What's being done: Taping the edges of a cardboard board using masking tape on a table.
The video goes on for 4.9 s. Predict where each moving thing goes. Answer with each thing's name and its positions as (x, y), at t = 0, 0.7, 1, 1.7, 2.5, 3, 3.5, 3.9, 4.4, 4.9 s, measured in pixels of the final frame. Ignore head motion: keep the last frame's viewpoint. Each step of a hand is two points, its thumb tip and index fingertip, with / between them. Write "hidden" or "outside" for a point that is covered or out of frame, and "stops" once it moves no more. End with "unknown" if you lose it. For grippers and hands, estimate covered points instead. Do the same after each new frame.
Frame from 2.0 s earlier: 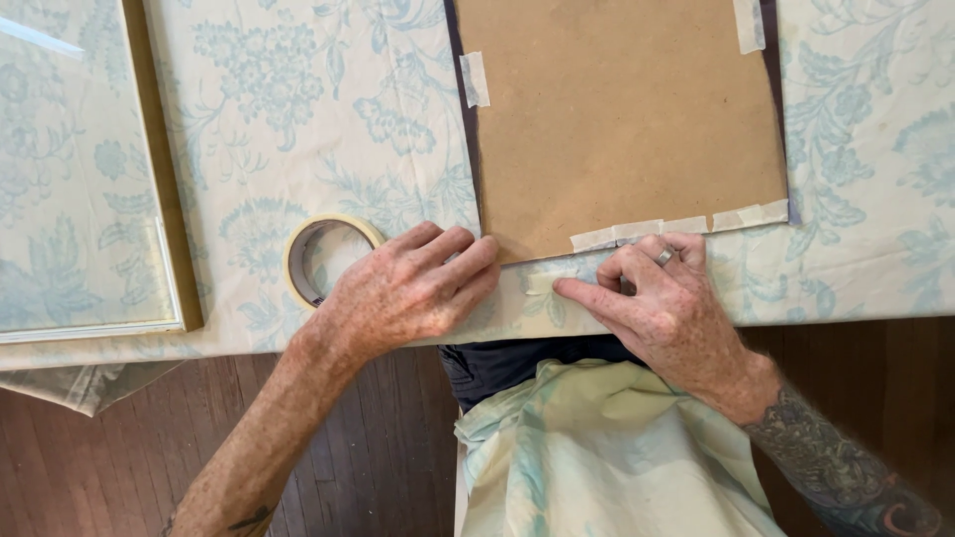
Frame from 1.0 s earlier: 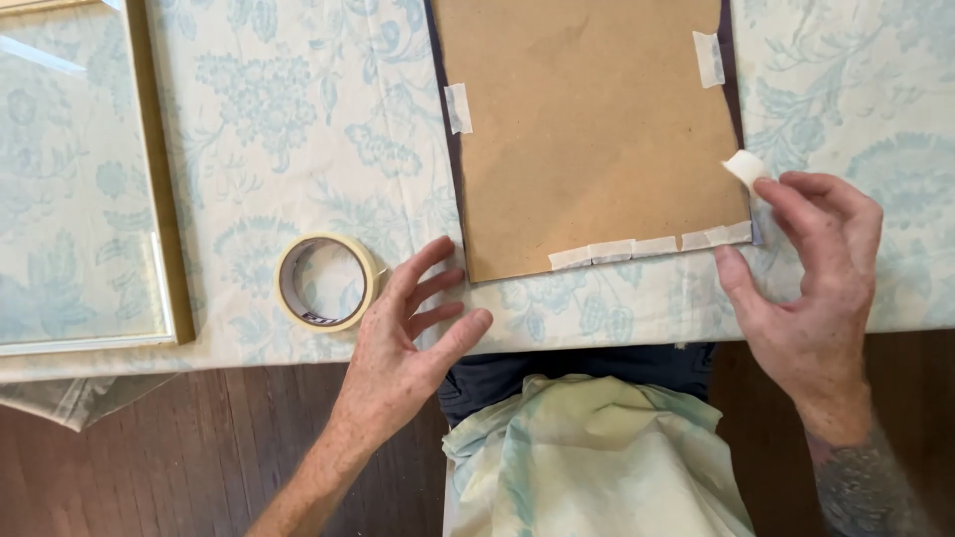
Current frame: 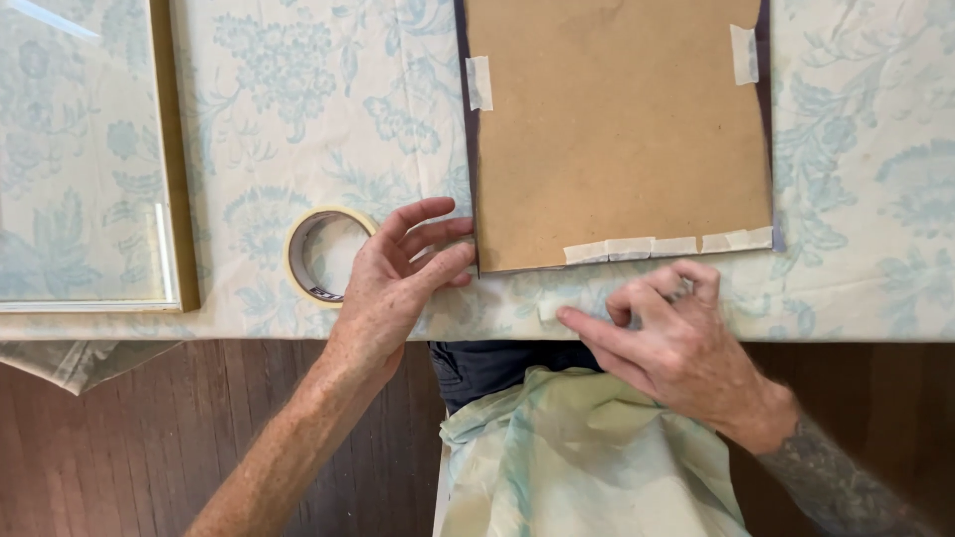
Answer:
short strip of masking tape: (557, 310) (544, 281) stops
left hand: (467, 247)/(455, 205) (473, 256)/(462, 208) (475, 253)/(464, 213) (470, 251)/(462, 215) (469, 253)/(464, 218) (475, 254)/(466, 215) (455, 230)/(454, 211) (421, 211)/(447, 212) (486, 273)/(467, 215) (487, 302)/(510, 274)
right hand: (581, 329)/(563, 307) (593, 284)/(560, 288) (597, 282)/(554, 285) (588, 278)/(548, 284) (596, 271)/(550, 280) (596, 269)/(547, 276) (599, 269)/(551, 275) stops

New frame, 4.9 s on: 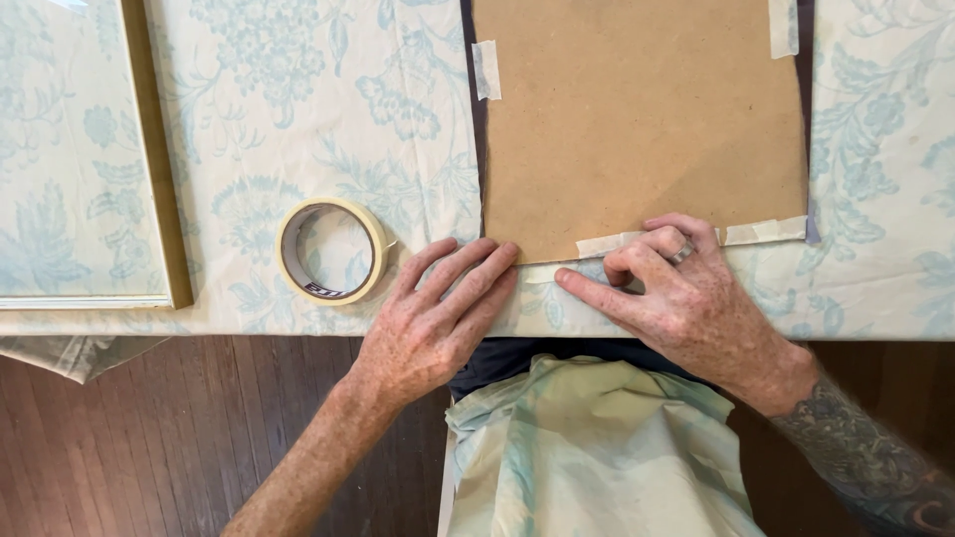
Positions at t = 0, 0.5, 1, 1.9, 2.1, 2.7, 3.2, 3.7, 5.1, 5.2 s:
left hand: (488, 302)/(512, 271) (534, 305)/(551, 269) (544, 297)/(548, 269) (539, 298)/(538, 274) (542, 290)/(540, 270) (543, 275)/(539, 270) (527, 285)/(538, 280) (529, 284)/(536, 281) (531, 276)/(531, 270) (536, 280)/(541, 260)
right hand: (613, 264)/(561, 271) (611, 265)/(567, 273) (587, 278)/(575, 272) (587, 282)/(576, 267) (582, 285)/(584, 265) (571, 268)/(577, 268) (571, 273)/(576, 270) (563, 277)/(566, 268) (567, 285)/(561, 259) (577, 284)/(573, 270)

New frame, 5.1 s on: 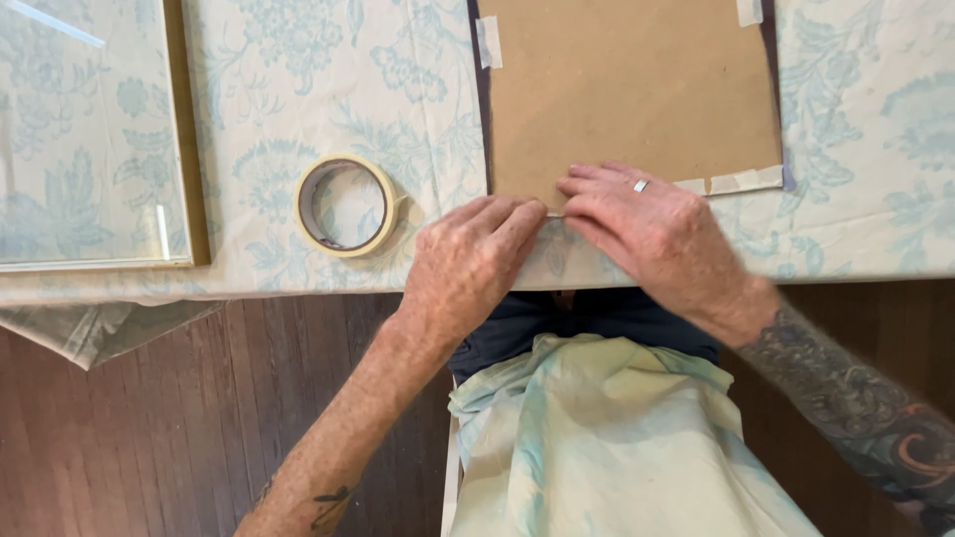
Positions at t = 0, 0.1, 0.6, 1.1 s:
brown cardboard board with dark front: (628, 81) (628, 81) (622, 54) (617, 33)
short strip of masking tape: (554, 215) (556, 211) (710, 108) (899, 66)
left hand: (534, 219)/(533, 214) (538, 220)/(542, 202) (518, 237)/(492, 182) (463, 199)/(450, 160)
right hand: (567, 224)/(561, 198) (576, 219)/(572, 206) (698, 194)/(740, 118) (768, 227)/(893, 82)

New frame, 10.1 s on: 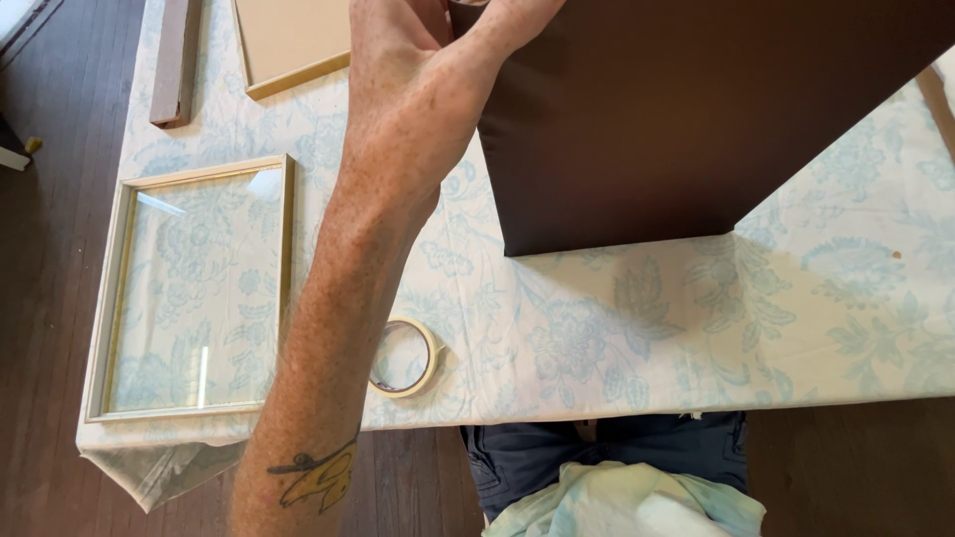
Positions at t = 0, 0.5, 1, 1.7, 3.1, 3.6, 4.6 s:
brown cardboard board with dark front: hidden (679, 100) (663, 126) (639, 221) (625, 250) stops
short strip of masking tape: hidden outside (587, 12) (583, 342) (574, 355) (572, 354) (565, 355)

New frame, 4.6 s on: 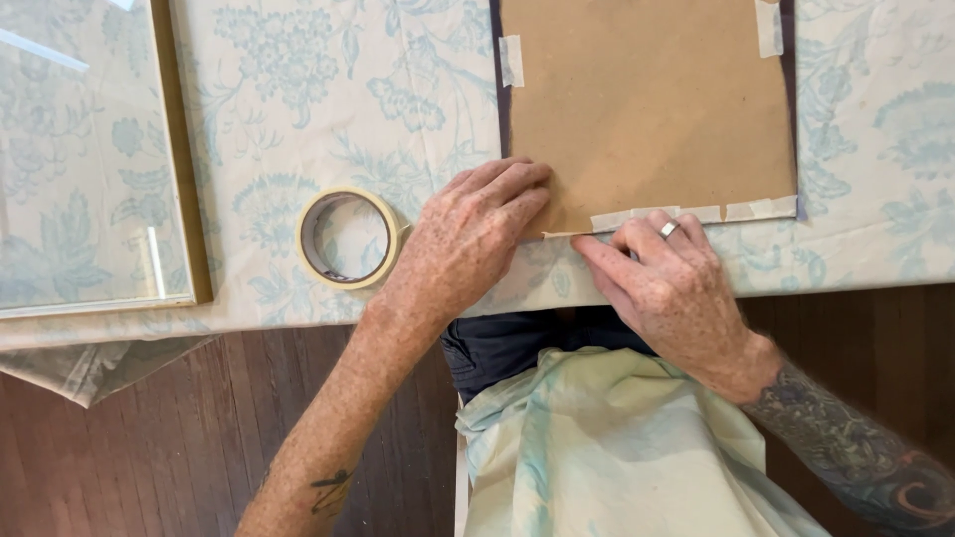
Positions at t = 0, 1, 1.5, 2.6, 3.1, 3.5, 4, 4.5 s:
short strip of masking tape: (561, 234) (576, 233) (575, 234) (583, 242) (576, 238) stops
left hand: (523, 216)/(546, 191) (567, 228)/(554, 232) (554, 235)/(557, 235) (555, 248)/(568, 240) (564, 230)/(550, 239) (562, 221)/(543, 231) (561, 221)/(545, 232) (553, 223)/(547, 230)
right hand: (591, 249)/(580, 238) (586, 254)/(587, 219) (588, 237)/(593, 224) (595, 247)/(601, 230) (588, 241)/(601, 232) (587, 236)/(599, 227) (586, 230)/(599, 228) (587, 226)/(599, 222)

